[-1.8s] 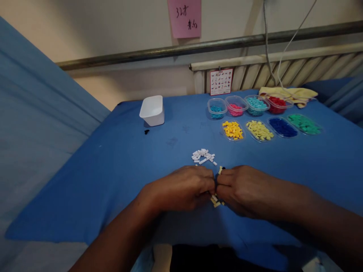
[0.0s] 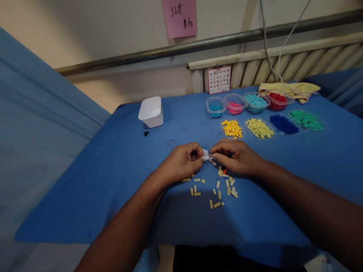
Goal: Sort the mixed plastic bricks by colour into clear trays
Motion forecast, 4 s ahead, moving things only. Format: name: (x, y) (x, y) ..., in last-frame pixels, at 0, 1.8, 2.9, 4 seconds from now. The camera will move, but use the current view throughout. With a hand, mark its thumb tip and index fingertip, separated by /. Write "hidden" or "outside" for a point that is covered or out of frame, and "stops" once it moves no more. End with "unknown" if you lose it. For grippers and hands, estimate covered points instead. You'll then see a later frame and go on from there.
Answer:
left hand: (204, 162)/(203, 160) (193, 183)/(205, 177) (200, 174)/(206, 173) (201, 143)/(203, 134)
right hand: (213, 157)/(209, 156) (224, 176)/(213, 181) (217, 171)/(208, 174) (212, 151)/(200, 143)

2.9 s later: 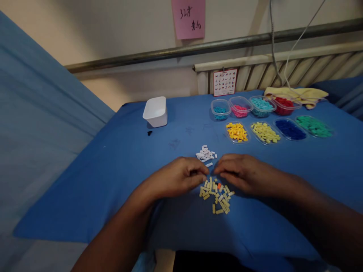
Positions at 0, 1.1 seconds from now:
left hand: (204, 177)/(210, 176) (206, 145)/(207, 136)
right hand: (221, 174)/(212, 177) (217, 154)/(204, 144)

